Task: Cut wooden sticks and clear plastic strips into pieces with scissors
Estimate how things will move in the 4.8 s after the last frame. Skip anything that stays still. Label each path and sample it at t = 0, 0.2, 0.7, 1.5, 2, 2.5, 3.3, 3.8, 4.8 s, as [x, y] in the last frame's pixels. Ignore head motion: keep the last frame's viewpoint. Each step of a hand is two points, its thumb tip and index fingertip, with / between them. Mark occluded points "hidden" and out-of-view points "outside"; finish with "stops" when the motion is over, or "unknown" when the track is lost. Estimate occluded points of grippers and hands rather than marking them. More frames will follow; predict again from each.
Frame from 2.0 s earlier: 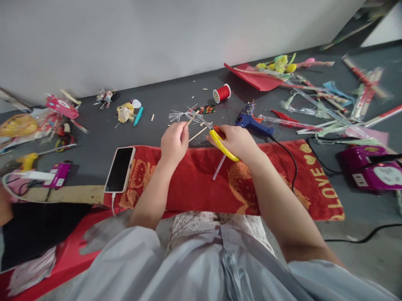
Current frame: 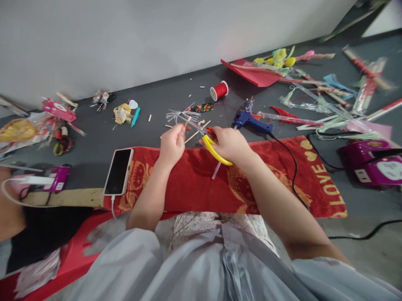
long thin wooden stick: [185, 127] [184, 127] [183, 132] [183, 133] [179, 144] [177, 146] [184, 132] stops

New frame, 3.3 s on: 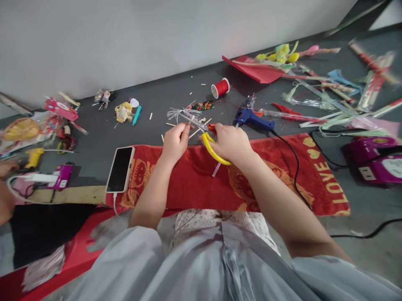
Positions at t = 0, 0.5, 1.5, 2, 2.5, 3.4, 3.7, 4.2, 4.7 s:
long thin wooden stick: [185, 130] [185, 129] [184, 131] [184, 131] [181, 131] [181, 132] [179, 139] [178, 145] [181, 134]
left hand: [191, 126]/[193, 131] [188, 126]/[192, 131] [189, 127]/[191, 135] [188, 128]/[190, 135] [192, 125]/[194, 131] [190, 125]/[191, 137] [189, 126]/[192, 134] [191, 129]/[193, 137] [192, 128]/[190, 141]

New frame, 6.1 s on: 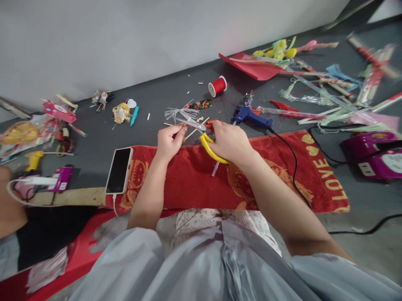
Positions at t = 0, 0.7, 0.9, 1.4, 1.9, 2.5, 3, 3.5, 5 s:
left hand: [188, 127]/[187, 139] [188, 126]/[186, 139] [188, 126]/[186, 138] [187, 125]/[186, 139] [186, 128]/[181, 144] [187, 127]/[183, 142] [186, 127]/[181, 142] [185, 126]/[188, 127] [186, 126]/[184, 141]

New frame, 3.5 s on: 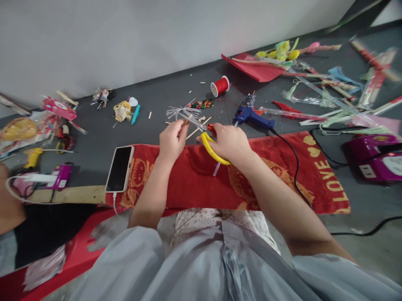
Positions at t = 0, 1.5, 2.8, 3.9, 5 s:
long thin wooden stick: [182, 128] [180, 132] [177, 142] [183, 130] [182, 131]
left hand: [188, 125]/[190, 126] [189, 125]/[186, 140] [189, 129]/[192, 135] [188, 124]/[187, 136] [189, 125]/[187, 138]

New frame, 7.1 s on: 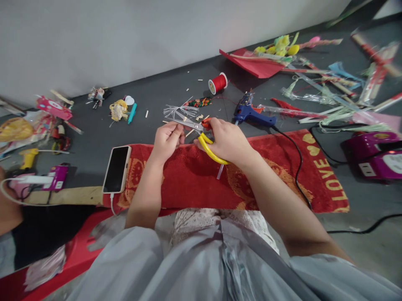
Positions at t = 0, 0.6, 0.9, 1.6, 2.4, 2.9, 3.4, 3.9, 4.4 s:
long thin wooden stick: [175, 131] [175, 132] [175, 132] [175, 147] [176, 141] [177, 132] stops
right hand: [194, 140]/[207, 130] [200, 138]/[209, 134] [199, 138]/[208, 132] [196, 140]/[204, 131] [198, 139]/[208, 134] [193, 139]/[207, 128] [193, 140]/[206, 128] [201, 139]/[208, 132] [199, 139]/[208, 139]

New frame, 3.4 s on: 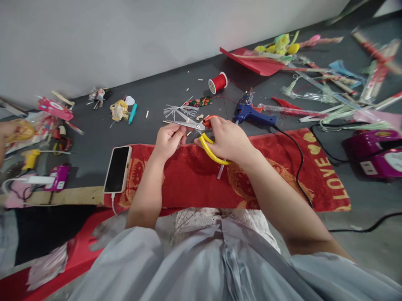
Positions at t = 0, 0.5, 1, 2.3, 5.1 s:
yellow-handled scissors: [202, 131] [202, 132] [202, 133] [226, 107] [220, 109]
long thin wooden stick: [177, 132] [177, 132] [178, 132] [163, 140] [171, 118]
left hand: [188, 126]/[189, 138] [188, 124]/[185, 141] [190, 124]/[190, 136] [177, 128]/[179, 128] [170, 122]/[175, 120]
right hand: [193, 139]/[206, 127] [202, 138]/[208, 131] [199, 138]/[209, 138] [213, 106]/[217, 122] [207, 110]/[216, 124]

